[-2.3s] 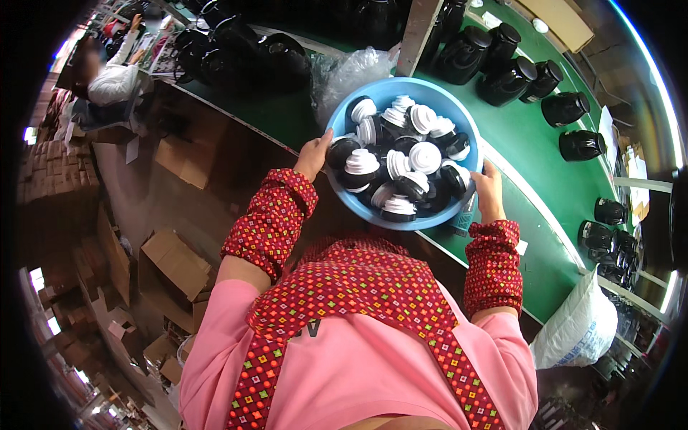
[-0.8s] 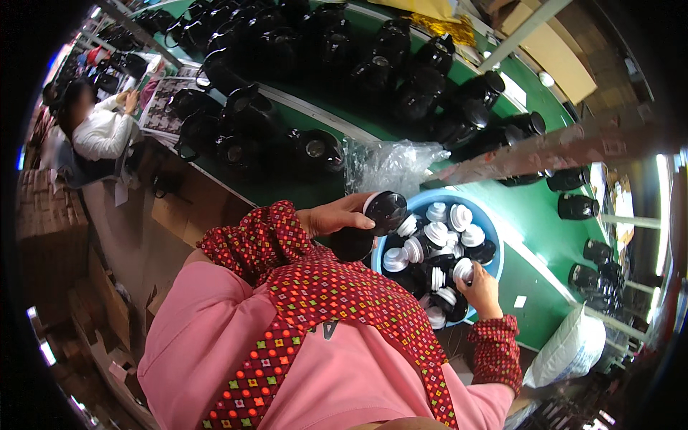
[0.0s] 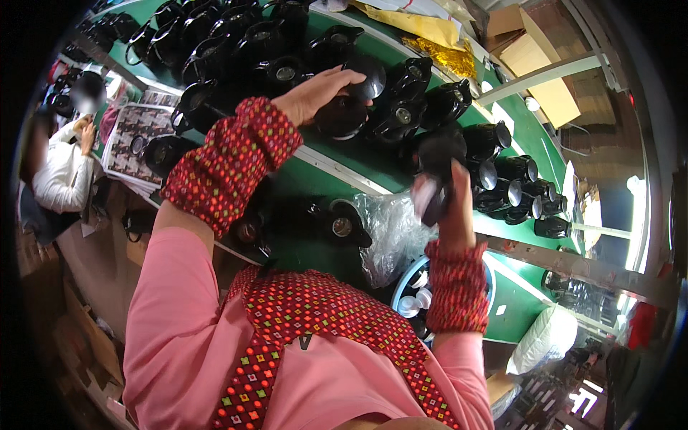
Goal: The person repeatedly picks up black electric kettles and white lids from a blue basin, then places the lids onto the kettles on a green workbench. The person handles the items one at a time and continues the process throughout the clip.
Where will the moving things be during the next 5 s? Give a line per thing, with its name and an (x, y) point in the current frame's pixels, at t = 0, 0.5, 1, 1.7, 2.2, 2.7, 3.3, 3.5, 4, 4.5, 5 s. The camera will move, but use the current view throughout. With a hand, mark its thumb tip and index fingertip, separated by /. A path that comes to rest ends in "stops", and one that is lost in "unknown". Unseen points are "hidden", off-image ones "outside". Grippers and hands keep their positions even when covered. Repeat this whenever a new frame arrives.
black and white kettle lid: (432, 200) (411, 112) (411, 113) (445, 134) (447, 139) (447, 142) (447, 141) (449, 139) (411, 108) stops
black and white kettle lid: (441, 150) (437, 102) (473, 101) (493, 132) stops
black and white kettle lid: (341, 116) (340, 99) (375, 77) stops
black and white kettle lid: (364, 77) (366, 79) (398, 65) (460, 90) (428, 76) stops
black kettle: (396, 120) (396, 120) (396, 120) (396, 120) (429, 156) (428, 154) (427, 154) (429, 149) (397, 120) stops
left hand: (366, 78)/(369, 85) (366, 77)/(344, 75) (401, 46)/(405, 43) (439, 78)/(430, 73) (429, 186)/(427, 178) (438, 181)/(427, 182) (436, 181)/(425, 180) (434, 181)/(424, 180) (401, 139)/(390, 126) (401, 143)/(393, 141) (402, 143)/(392, 142)
right hand: (452, 169)/(430, 155) (421, 114)/(434, 111) (477, 78)/(478, 87) (437, 139)/(462, 131) (450, 150)/(469, 147) (454, 168)/(455, 132) (444, 157)/(463, 137) (440, 148)/(468, 145) (407, 119)/(424, 99) (416, 127)/(416, 94) (426, 133)/(411, 105)

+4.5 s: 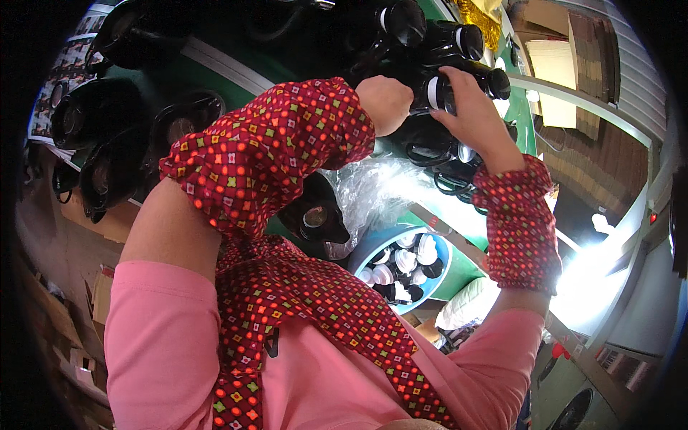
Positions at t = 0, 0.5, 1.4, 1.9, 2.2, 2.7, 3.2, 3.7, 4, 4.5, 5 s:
black and white kettle lid: (441, 94) (441, 95) (446, 95) (447, 91) hidden hidden hidden hidden hidden (475, 82) (475, 82)
left hand: (403, 116)/(392, 107) (404, 116)/(391, 109) (401, 119)/(389, 110) (400, 117)/(390, 109) (440, 123)/(441, 104) (474, 140)/(478, 110) (474, 152)/(479, 128) (472, 148)/(473, 120) (475, 139)/(465, 125) (505, 53)/(506, 46) (484, 60)/(479, 59)
right hand: (432, 106)/(448, 64) (440, 117)/(436, 77) (438, 112)/(456, 77) (421, 84)/(461, 96) (491, 72)/(509, 83) (491, 101)/(498, 75) (486, 79)/(503, 87) (492, 102)/(492, 71) (485, 85)/(497, 64) (482, 80)/(497, 75) (489, 93)/(502, 62)

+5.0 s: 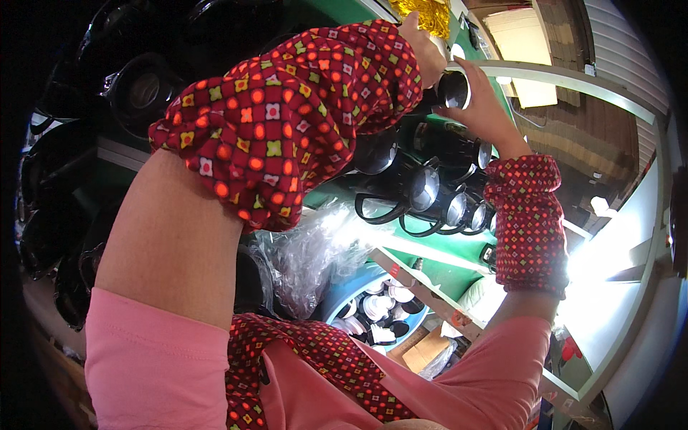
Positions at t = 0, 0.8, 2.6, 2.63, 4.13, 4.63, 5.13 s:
black and white kettle lid: (291, 75) (291, 75) (291, 75) (291, 75) (291, 75) (291, 75) (316, 47)
left hand: (431, 66)/(426, 65) (431, 62)/(428, 60) (357, 77)/(354, 46) (359, 81)/(360, 49) (351, 79)/(339, 74) outside (303, 139)/(282, 114)
right hand: (442, 108)/(453, 64) (449, 106)/(455, 68) (398, 57)/(395, 7) (396, 58)/(398, 7) (390, 23)/(437, 30) (341, 16)/(374, 8) (322, 74)/(323, 14)

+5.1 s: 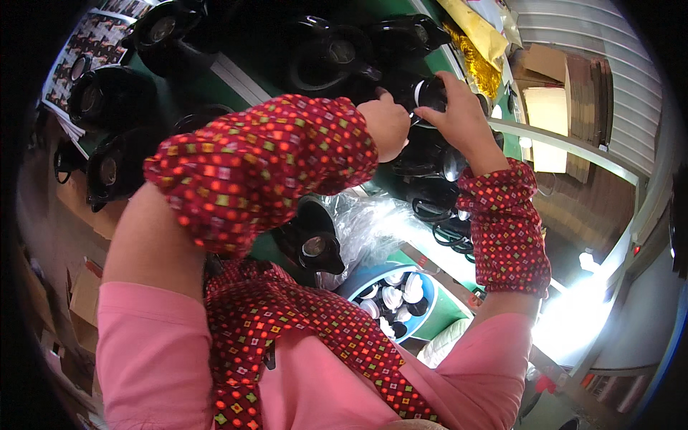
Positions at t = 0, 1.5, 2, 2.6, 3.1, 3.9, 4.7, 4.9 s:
black and white kettle lid: (431, 95) (428, 103) hidden hidden hidden (410, 106) stops
black and white kettle lid: hidden hidden hidden hidden (381, 288) (381, 159) (405, 37) (407, 36)
black and white kettle lid: hidden hidden hidden (368, 296) (365, 283) (359, 200) (422, 71) (403, 21)
black and white kettle lid: hidden hidden hidden (368, 289) (360, 268) (259, 79) (342, 32) (341, 33)
black and white kettle lid: hidden hidden hidden (382, 273) (374, 254) (312, 49) (325, 65) (305, 41)
left hand: (398, 145)/(387, 124) (400, 145)/(386, 137) (387, 136)/(378, 119) (357, 281)/(377, 269) (349, 265)/(376, 263) (317, 73)/(340, 31) (317, 73)/(357, 43) (291, 46)/(320, 11)
right hand: (424, 111)/(437, 74) (410, 107)/(435, 88) (418, 109)/(433, 121) (360, 292)/(381, 292) (355, 281)/(372, 280) (375, 160)/(364, 154) (419, 32)/(407, 63) outside/(394, 18)

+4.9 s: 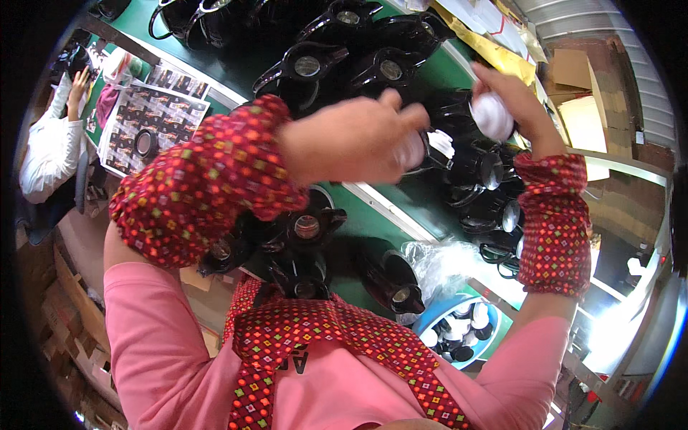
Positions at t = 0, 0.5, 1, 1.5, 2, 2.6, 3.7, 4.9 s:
black and white kettle lid: (487, 108) (495, 117) (495, 117) (495, 117) (495, 117) (495, 117) (495, 117) (499, 122)
black and white kettle lid: (491, 115) (390, 62) (418, 72) stops
black and white kettle lid: (437, 147) (437, 147) (437, 147) (440, 158) (440, 161) (438, 165) (439, 171) (504, 202)
black and white kettle lid: (409, 150) (350, 51) hidden hidden hidden hidden hidden (309, 66)
left hand: (397, 157)/(416, 112) (329, 74)/(351, 41) outside outside (408, 158)/(422, 114) (397, 148)/(413, 109) (388, 175)/(408, 115) (471, 183)/(462, 141)
right hand: (473, 68)/(477, 95) (376, 66)/(380, 37) (443, 183)/(452, 125) (450, 157)/(452, 143) (428, 176)/(453, 129) (467, 170)/(434, 138) (440, 183)/(448, 131) (514, 135)/(492, 105)

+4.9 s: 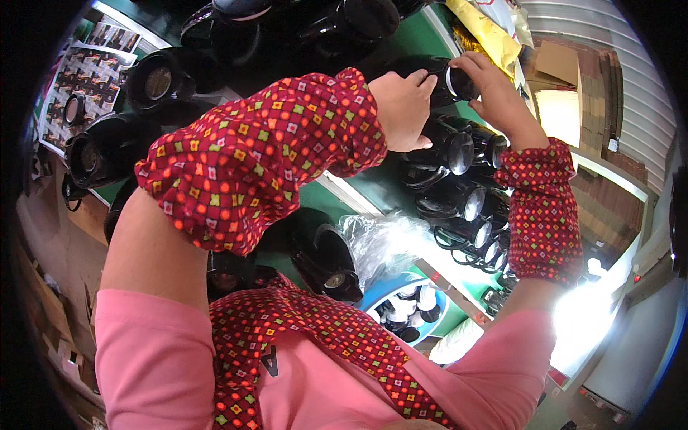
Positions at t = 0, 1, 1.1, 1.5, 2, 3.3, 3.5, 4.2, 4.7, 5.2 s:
black and white kettle lid: (371, 16) (371, 16) (371, 16) (371, 16) (371, 16) (371, 16) (371, 16) (402, 23) (407, 34) (400, 32)
left hand: (425, 142)/(417, 97) (423, 148)/(406, 115) (423, 148)/(405, 116) (423, 148)/(402, 121) (420, 152)/(400, 123) (426, 146)/(411, 112) (431, 142)/(416, 91) (359, 113)/(340, 70) (383, 114)/(362, 83) (367, 107)/(351, 60)
right hand: (477, 98)/(456, 63) (451, 71)/(478, 85) (460, 88)/(472, 68) (463, 95)/(474, 62) (473, 106)/(461, 64) (447, 64)/(477, 89) (423, 30)/(453, 26) (390, 22)/(431, 7) (421, 66)/(413, 6) (384, 35)/(414, 12)

